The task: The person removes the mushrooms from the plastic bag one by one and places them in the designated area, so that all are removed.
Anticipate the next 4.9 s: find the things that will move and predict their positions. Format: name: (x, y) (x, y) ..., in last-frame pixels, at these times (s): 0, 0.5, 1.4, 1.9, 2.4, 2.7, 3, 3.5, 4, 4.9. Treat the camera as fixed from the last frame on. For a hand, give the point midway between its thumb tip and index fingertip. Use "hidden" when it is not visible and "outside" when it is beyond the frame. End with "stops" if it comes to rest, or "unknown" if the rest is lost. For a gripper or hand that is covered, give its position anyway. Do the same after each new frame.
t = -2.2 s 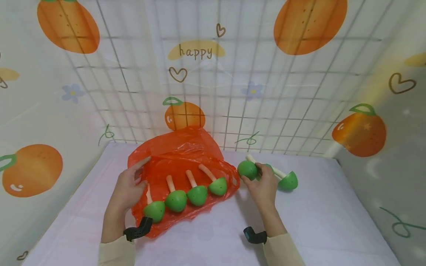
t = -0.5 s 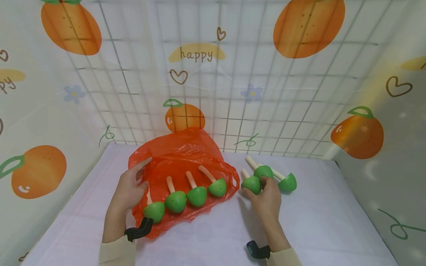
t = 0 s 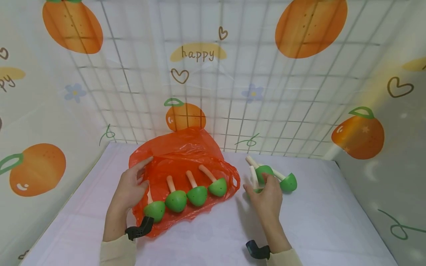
right hand: (265, 178) (254, 175) (218, 184) (211, 190) (211, 191) (210, 190) (210, 190) (211, 189) (211, 187) (214, 181)

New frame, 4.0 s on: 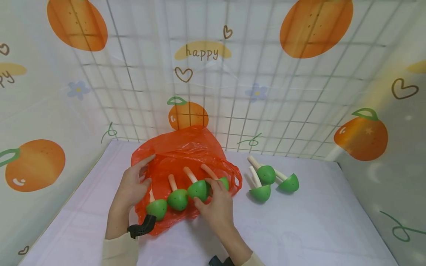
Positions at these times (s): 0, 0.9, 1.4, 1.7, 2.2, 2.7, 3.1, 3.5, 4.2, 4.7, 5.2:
green-capped toy mushroom: (197, 187) (201, 184) (212, 178) (231, 168) (258, 161) (277, 162) (283, 168) (286, 172) (285, 180) (284, 183) (282, 186)
right hand: (213, 186) (217, 180) (231, 177) (249, 169) (274, 161) (293, 163) (299, 167) (301, 173) (300, 179) (299, 183) (298, 187)

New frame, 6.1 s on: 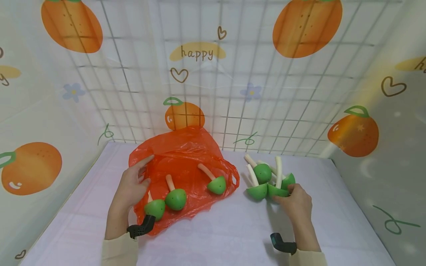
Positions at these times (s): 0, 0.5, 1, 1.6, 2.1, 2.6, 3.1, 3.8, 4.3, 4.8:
right hand: (292, 190) (296, 185) (291, 179) (275, 171) (248, 170) (225, 177) (207, 178) (195, 191) (192, 193) (191, 194)

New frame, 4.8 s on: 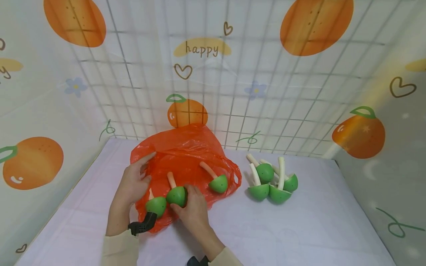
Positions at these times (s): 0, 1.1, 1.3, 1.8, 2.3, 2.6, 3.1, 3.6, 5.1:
green-capped toy mushroom: (176, 193) (180, 189) (181, 188) (187, 185) (208, 174) (227, 166) (260, 160) (286, 160) (316, 184)
right hand: (192, 193) (196, 189) (198, 187) (204, 183) (224, 173) (242, 166) (272, 160) (297, 160) (329, 184)

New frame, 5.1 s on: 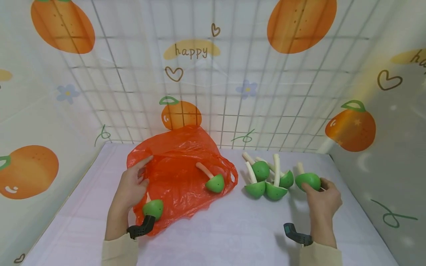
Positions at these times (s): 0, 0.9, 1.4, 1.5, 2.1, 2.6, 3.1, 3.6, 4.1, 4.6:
green-capped toy mushroom: (307, 180) (302, 184) stops
right hand: (323, 179) (319, 183) (320, 181) (320, 180) (315, 170) (289, 159) (246, 160) (208, 170) (185, 190) (175, 199)

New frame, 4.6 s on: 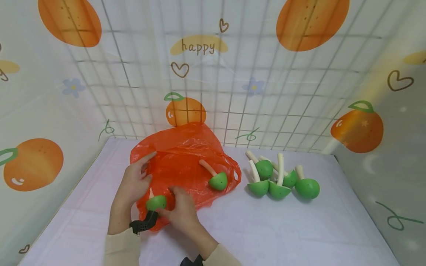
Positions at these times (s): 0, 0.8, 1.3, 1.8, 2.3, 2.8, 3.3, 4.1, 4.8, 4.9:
green-capped toy mushroom: (156, 202) (156, 200) (156, 201) (156, 200) (170, 195) (178, 190) (191, 184) (247, 164) (300, 166) (305, 169)
right hand: (178, 196) (174, 197) (174, 199) (174, 200) (187, 193) (196, 189) (207, 183) (262, 165) (313, 168) (319, 170)

